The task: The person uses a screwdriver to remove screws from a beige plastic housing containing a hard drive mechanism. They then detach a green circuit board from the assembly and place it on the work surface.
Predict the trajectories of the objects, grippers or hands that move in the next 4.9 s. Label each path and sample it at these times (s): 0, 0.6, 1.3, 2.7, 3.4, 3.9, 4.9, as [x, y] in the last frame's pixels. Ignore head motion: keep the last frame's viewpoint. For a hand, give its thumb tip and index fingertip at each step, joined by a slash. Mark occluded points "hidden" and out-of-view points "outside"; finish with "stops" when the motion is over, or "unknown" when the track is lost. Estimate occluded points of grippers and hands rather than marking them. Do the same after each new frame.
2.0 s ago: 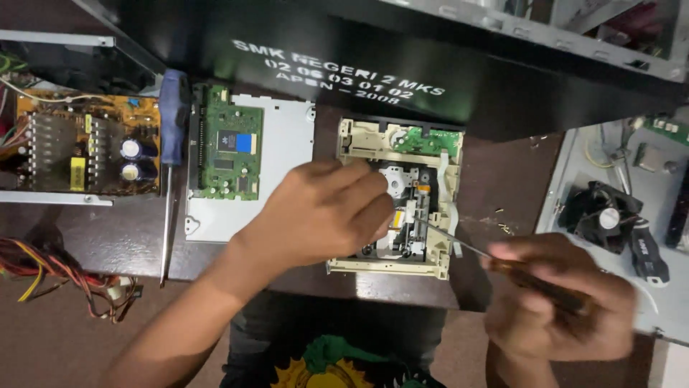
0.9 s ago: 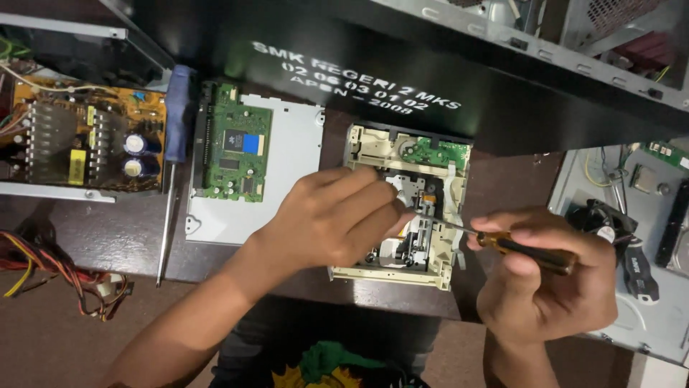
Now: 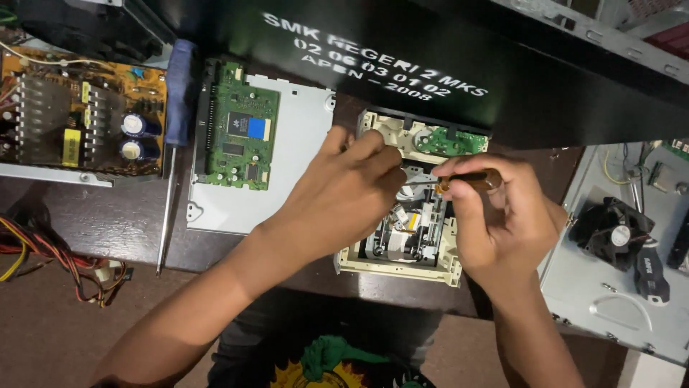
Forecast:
amber-handled screwdriver: [452, 183] [447, 178] [441, 182] [442, 182] [434, 187] [428, 191] [423, 192]
left hand: [382, 181]/[381, 187] [382, 183]/[378, 188] [375, 176]/[385, 182] [422, 203]/[419, 187] [423, 201]/[412, 193] [424, 199]/[399, 200] [416, 186]/[394, 199]
right hand: [455, 177]/[460, 166] [447, 171]/[454, 163] [434, 178]/[441, 167] [423, 203]/[501, 208] [418, 211]/[506, 226] [451, 223]/[435, 184] [470, 205]/[477, 202]

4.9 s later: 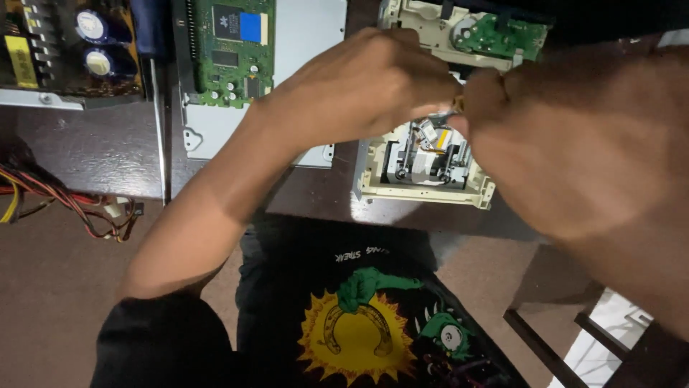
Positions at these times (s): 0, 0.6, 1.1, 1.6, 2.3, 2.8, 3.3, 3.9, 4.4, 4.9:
amber-handled screwdriver: [459, 105] [463, 102] [476, 94] [638, 235] [614, 322] [601, 310] [595, 146] [579, 148] [516, 127] [538, 136]
left hand: [456, 96]/[426, 115] [450, 86]/[431, 111] [466, 124]/[472, 99] [323, 93]/[319, 104] [485, 252]/[490, 242] [483, 243]/[479, 241] [494, 115]/[551, 106] [449, 107]/[453, 98] [423, 123]/[425, 114] [427, 132]/[432, 124]
right hand: [516, 118]/[525, 114] [446, 106]/[554, 141] [477, 100]/[548, 130] [658, 257]/[651, 245] outside/[643, 315] [632, 342]/[614, 292] [610, 137]/[593, 132] [601, 139]/[590, 128] [515, 121]/[518, 114] [550, 137]/[548, 117]

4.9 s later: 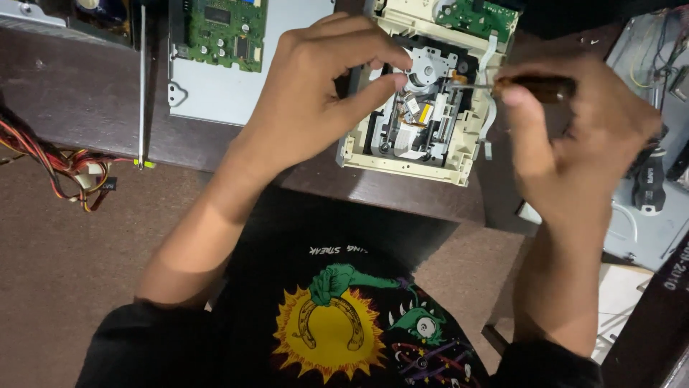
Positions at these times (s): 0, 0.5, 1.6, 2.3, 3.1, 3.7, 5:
amber-handled screwdriver: [508, 87] [485, 85] [486, 88] [488, 89] [555, 138] [552, 128] [554, 82]
left hand: [404, 76]/[410, 67] [407, 79]/[411, 69] [408, 78]/[413, 71] [405, 82]/[410, 72] [458, 115]/[437, 105] [463, 115]/[444, 102] [467, 88]/[457, 87]
right hand: [518, 81]/[517, 73] [481, 77]/[484, 75] [479, 81]/[483, 75] [486, 80]/[493, 78] [562, 156]/[568, 127] [561, 138]/[563, 102] [576, 65]/[563, 65]

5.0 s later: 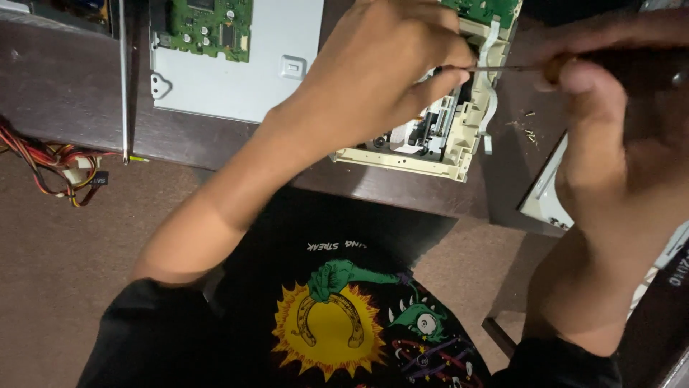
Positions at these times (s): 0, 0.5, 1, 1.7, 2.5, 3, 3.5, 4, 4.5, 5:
amber-handled screwdriver: [560, 70] [549, 44] [505, 40] [500, 41] [532, 22] [521, 30] [519, 37] [517, 50] hidden hidden
left hand: [466, 78]/[456, 76] [467, 54]/[456, 54] [409, 58]/[413, 58] [399, 43]/[416, 70] [456, 48]/[431, 63] [463, 75]/[461, 53] [471, 49]/[448, 61] [484, 65]/[457, 70] [482, 66]/[431, 71] [471, 78]/[465, 65]
right hand: [584, 51]/[571, 52] [595, 40]/[555, 49] [530, 2]/[524, 31] [513, 1]/[511, 26] [530, 18]/[562, 17] [516, 26]/[564, 39] [517, 40]/[542, 22] [521, 67]/[530, 31] [460, 40]/[562, 47] [528, 58]/[570, 126]

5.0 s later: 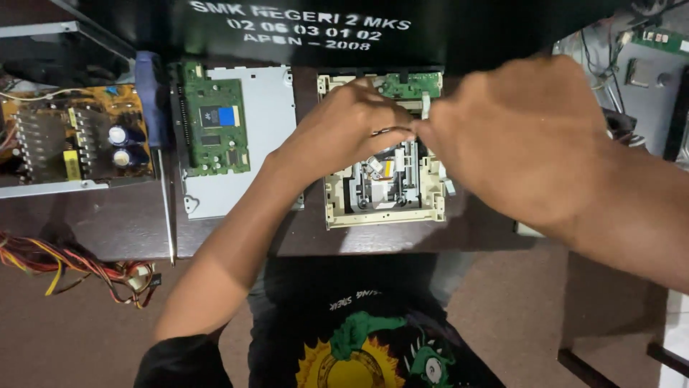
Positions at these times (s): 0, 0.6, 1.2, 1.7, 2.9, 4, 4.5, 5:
amber-handled screwdriver: hidden hidden hidden hidden [481, 177] [480, 205] [480, 205] hidden
green circuit board with blue tab: [212, 122] [212, 122] [212, 122] [212, 122] [212, 122] [212, 122] [230, 139] [237, 184]
white ribbon cable with blue tip: [427, 108] [427, 108] [427, 108] [427, 108] [427, 108] [427, 108] [427, 108] [438, 150]
left hand: [415, 143]/[409, 134] [410, 132]/[391, 140] [416, 127]/[389, 142] [383, 133]/[403, 132] [211, 233]/[218, 240] [231, 180]/[217, 169] [210, 167]/[191, 138] [216, 175]/[201, 152]
right hand: [449, 121]/[498, 164] [492, 109]/[495, 144] [498, 113]/[506, 150] unknown

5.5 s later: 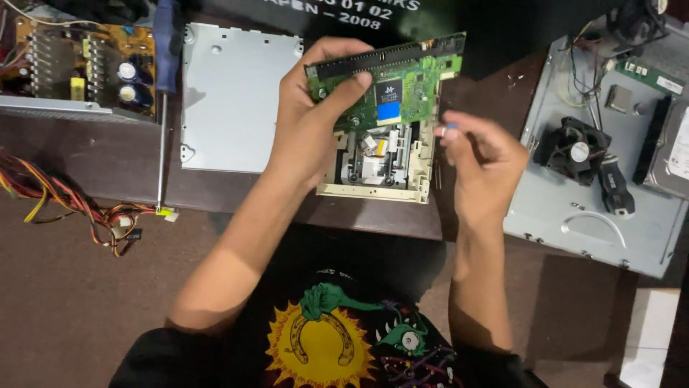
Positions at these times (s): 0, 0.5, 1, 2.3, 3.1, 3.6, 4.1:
green circuit board with blue tab: [385, 86] [397, 109] [398, 108] [399, 109] [399, 96] [391, 83] [383, 43]
white ribbon cable with blue tip: [445, 130] [448, 121] [449, 119] [450, 116] [452, 105] [453, 99] [434, 54]
left hand: [370, 79]/[366, 60] [390, 99]/[396, 78] [390, 101]/[399, 80] [393, 102]/[406, 85] [393, 89]/[402, 69] [382, 78]/[400, 56] [348, 37]/[392, 3]
right hand: [448, 128]/[446, 119] [448, 119]/[454, 118] [448, 115]/[454, 114] [450, 113]/[449, 117] [453, 106]/[454, 103] [453, 103]/[456, 106] [360, 127]/[331, 113]

